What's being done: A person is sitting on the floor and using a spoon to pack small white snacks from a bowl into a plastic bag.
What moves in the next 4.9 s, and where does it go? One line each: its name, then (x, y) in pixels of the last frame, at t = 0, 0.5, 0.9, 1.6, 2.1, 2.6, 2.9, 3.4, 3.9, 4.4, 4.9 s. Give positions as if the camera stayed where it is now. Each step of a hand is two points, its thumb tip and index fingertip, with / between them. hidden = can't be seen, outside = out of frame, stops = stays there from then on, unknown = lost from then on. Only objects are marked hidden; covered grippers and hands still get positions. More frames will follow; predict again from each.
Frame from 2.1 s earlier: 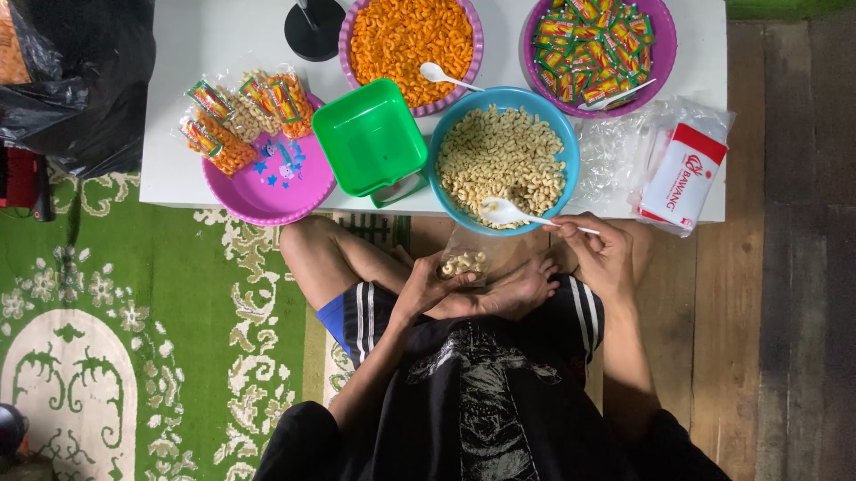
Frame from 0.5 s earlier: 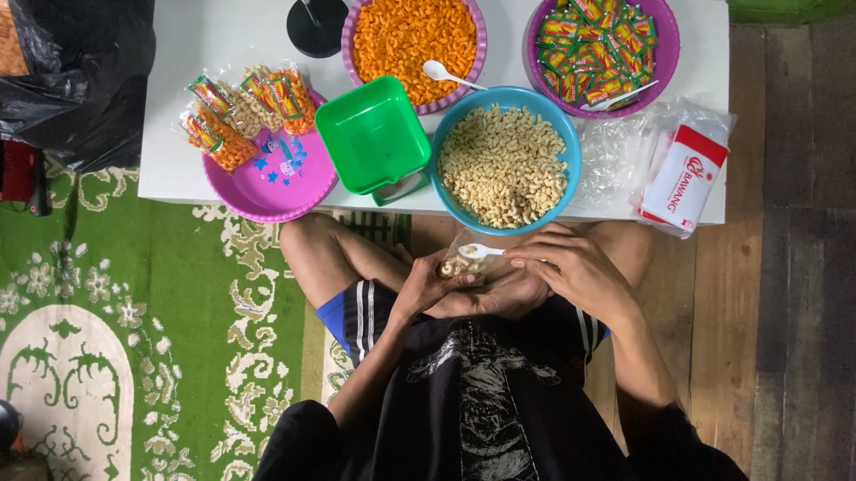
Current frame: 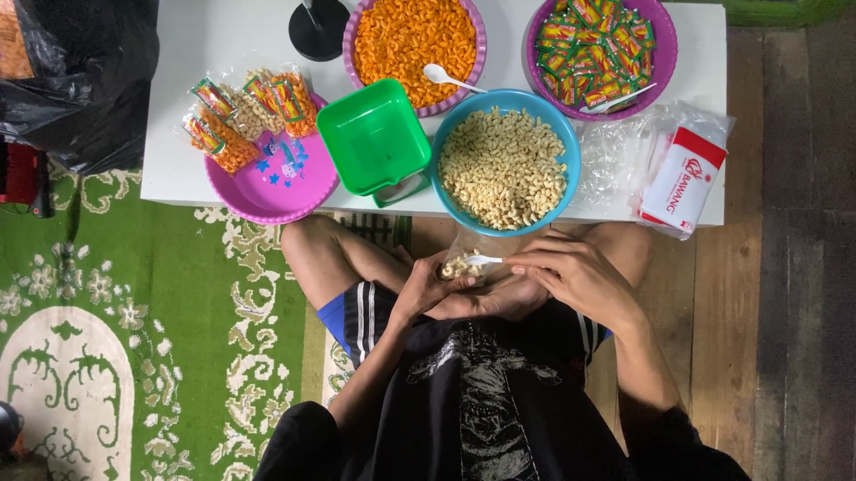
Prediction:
white plastic spoon: (500, 259) (580, 207) (545, 211) (540, 218) (540, 218) (540, 218) (540, 218) (540, 218) (547, 210) (546, 211) (556, 209)
small clear plastic bag of white snacks: (464, 261) (459, 256) (466, 253) (474, 272) (461, 295) (454, 306) (456, 302) (444, 278) (458, 253) (478, 242) (485, 224)
left hand: (480, 280)/(467, 268) (476, 278)/(465, 267) (483, 267)/(476, 254) (480, 290)/(457, 272) (469, 316)/(451, 299) (462, 326)/(445, 311) (463, 322)/(447, 305) (463, 301)/(452, 289) (475, 266)/(472, 252) (493, 258)/(485, 249) (499, 240)/(492, 231)
right hand: (520, 269)/(500, 260) (592, 209)/(587, 210) (554, 210)/(548, 207) (518, 269)/(509, 244) (495, 284)/(511, 288) (505, 329)/(490, 315) (506, 316)/(513, 319) (586, 222)/(594, 207) (569, 221)/(578, 208) (556, 212)/(551, 204) (572, 214)/(567, 207)

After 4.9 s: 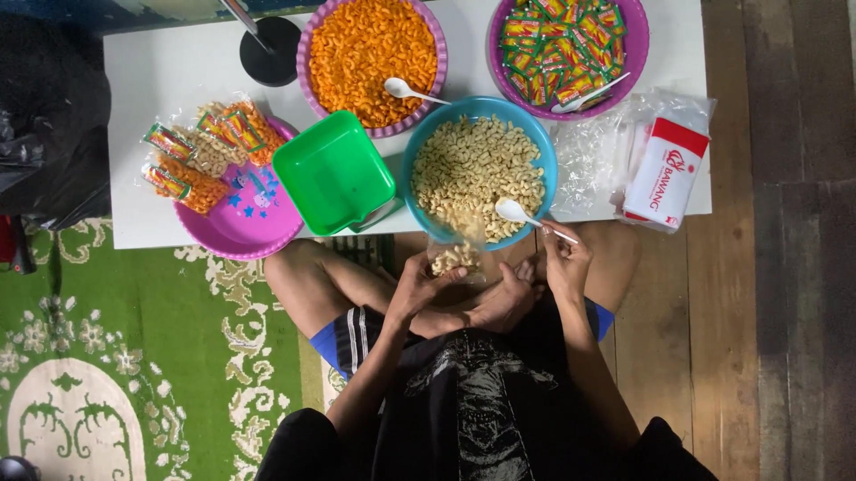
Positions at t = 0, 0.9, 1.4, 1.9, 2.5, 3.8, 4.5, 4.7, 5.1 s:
white plastic spoon: (532, 220) (538, 225) (540, 209) (548, 210) (558, 199) (508, 207) (476, 159) (489, 169) (461, 128)
small clear plastic bag of white snacks: (456, 254) (449, 258) (441, 268) (441, 269) (440, 268) (398, 252) (397, 235) stops
left hand: (472, 270)/(465, 258) (467, 279)/(458, 265) (460, 282)/(451, 275) (463, 285)/(450, 281) (464, 284)/(450, 281) (417, 265)/(405, 259) (417, 242)/(406, 238) (419, 240)/(407, 235) (414, 247)/(403, 243)
right hand: (548, 228)/(542, 220) (545, 228)/(539, 222) (546, 218)/(542, 211) (557, 217)/(553, 210) (570, 210)/(563, 200) (506, 209)/(502, 203) (488, 170)/(472, 165) (505, 181)/(488, 173) (471, 130)/(457, 126)

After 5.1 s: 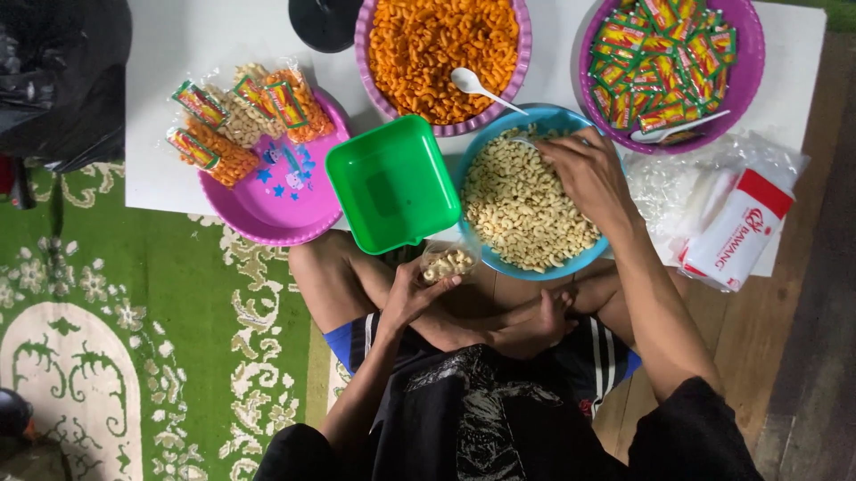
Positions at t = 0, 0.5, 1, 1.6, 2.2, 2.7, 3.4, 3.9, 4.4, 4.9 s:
white plastic spoon: (534, 146) (511, 178) (566, 222) (578, 252) (586, 251) (586, 256) (582, 261) (584, 260) (583, 260) (583, 267)
small clear plastic bag of white snacks: (448, 261) (429, 264) (443, 294) (452, 318) (456, 316) (461, 313) (463, 315) stops
left hand: (467, 279)/(454, 270) (446, 282)/(431, 273) (463, 313)/(449, 300) (474, 339)/(461, 325) (475, 335)/(468, 317) (479, 333)/(471, 312) (484, 334)/(473, 317) (484, 335)/(473, 318) (483, 333)/(471, 322) (487, 337)/(470, 327)
right hand: (549, 155)/(534, 147) (524, 186)/(525, 197) (581, 242)/(563, 230) (582, 262)/(574, 252) (596, 261)/(593, 250) (593, 268)/(590, 256) (582, 268)/(580, 258) (587, 269)/(585, 259) (587, 267)/(585, 259) (592, 276)/(589, 266)

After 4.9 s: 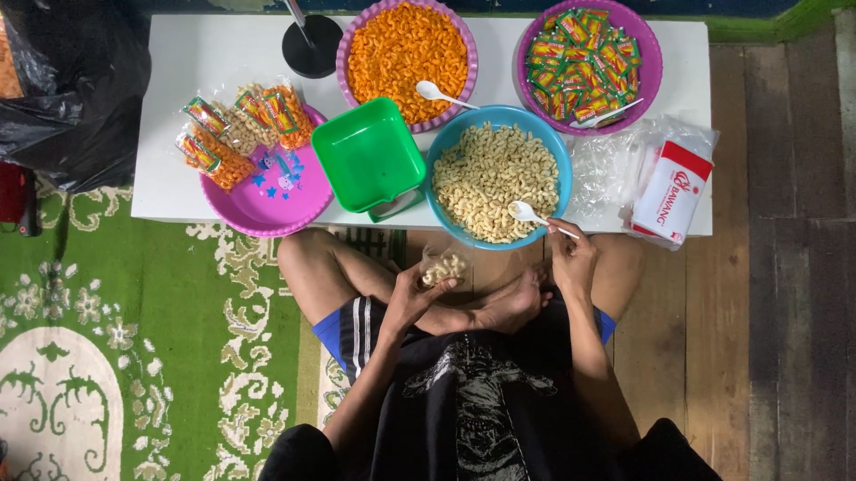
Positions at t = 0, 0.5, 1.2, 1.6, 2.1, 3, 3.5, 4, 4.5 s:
white plastic spoon: (543, 222) (546, 223) (548, 238) (526, 257) (532, 267) (546, 229) (549, 232) (545, 231) (541, 231)
left hand: (463, 279)/(449, 276) (467, 279)/(452, 281) (474, 293)/(458, 285) (478, 296)/(463, 286) (479, 295)/(466, 283) (476, 287)/(461, 278) stops
right hand: (552, 229)/(547, 219) (559, 231)/(554, 222) (564, 242)/(559, 234) (538, 263)/(530, 258) (541, 275)/(534, 272) (546, 233)/(542, 224) (556, 233)/(551, 227) stops

